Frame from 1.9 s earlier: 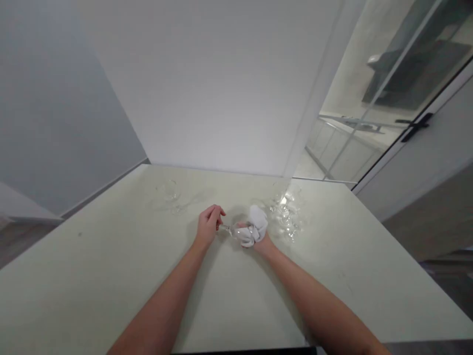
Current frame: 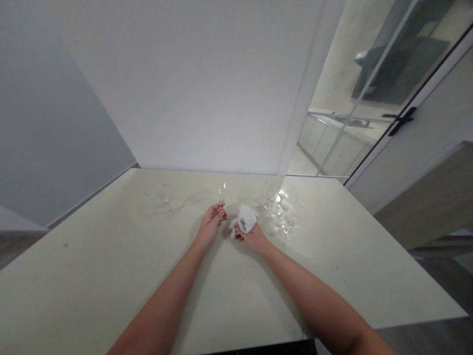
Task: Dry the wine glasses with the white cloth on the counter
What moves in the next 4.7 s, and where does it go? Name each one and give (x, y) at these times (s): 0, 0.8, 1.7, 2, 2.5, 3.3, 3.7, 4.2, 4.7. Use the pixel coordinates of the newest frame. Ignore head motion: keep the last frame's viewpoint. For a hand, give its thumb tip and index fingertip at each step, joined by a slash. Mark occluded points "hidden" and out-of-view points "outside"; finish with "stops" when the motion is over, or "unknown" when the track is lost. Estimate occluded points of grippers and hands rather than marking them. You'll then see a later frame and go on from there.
white cloth: (245, 220) (244, 255) (248, 229) (249, 221) (216, 224) (236, 243) (234, 241) (241, 223) (239, 233)
clear wine glass: (222, 197) (267, 205) hidden hidden hidden hidden hidden hidden hidden
clear wine glass: (160, 200) (160, 200) (160, 200) (160, 200) (160, 200) (160, 200) (160, 200) (185, 199) (227, 222)
left hand: (226, 209)/(224, 208) (269, 219)/(262, 216) (233, 206)/(237, 208) (228, 216)/(227, 216) (203, 205)/(201, 204) (251, 245)/(252, 220) (174, 201)/(127, 206) (193, 201)/(178, 193) (230, 230)/(227, 214)
right hand: (234, 223)/(235, 228) (225, 261)/(223, 235) unknown

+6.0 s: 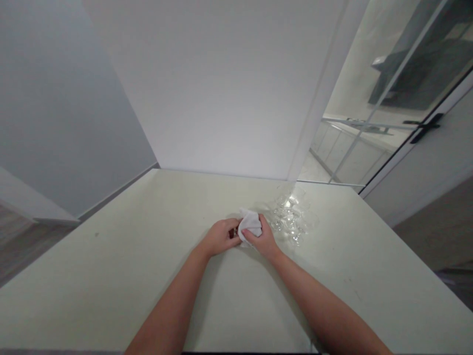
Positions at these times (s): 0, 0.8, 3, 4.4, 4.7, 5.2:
white cloth: (250, 226) (247, 231) (254, 237) stops
left hand: (243, 238)/(242, 236) (230, 208)/(235, 222) (228, 209)/(237, 217) (231, 210)/(239, 218) stops
right hand: (243, 231)/(250, 223) (238, 237)/(249, 219) (259, 220)/(253, 220) (256, 224)/(255, 219) stops

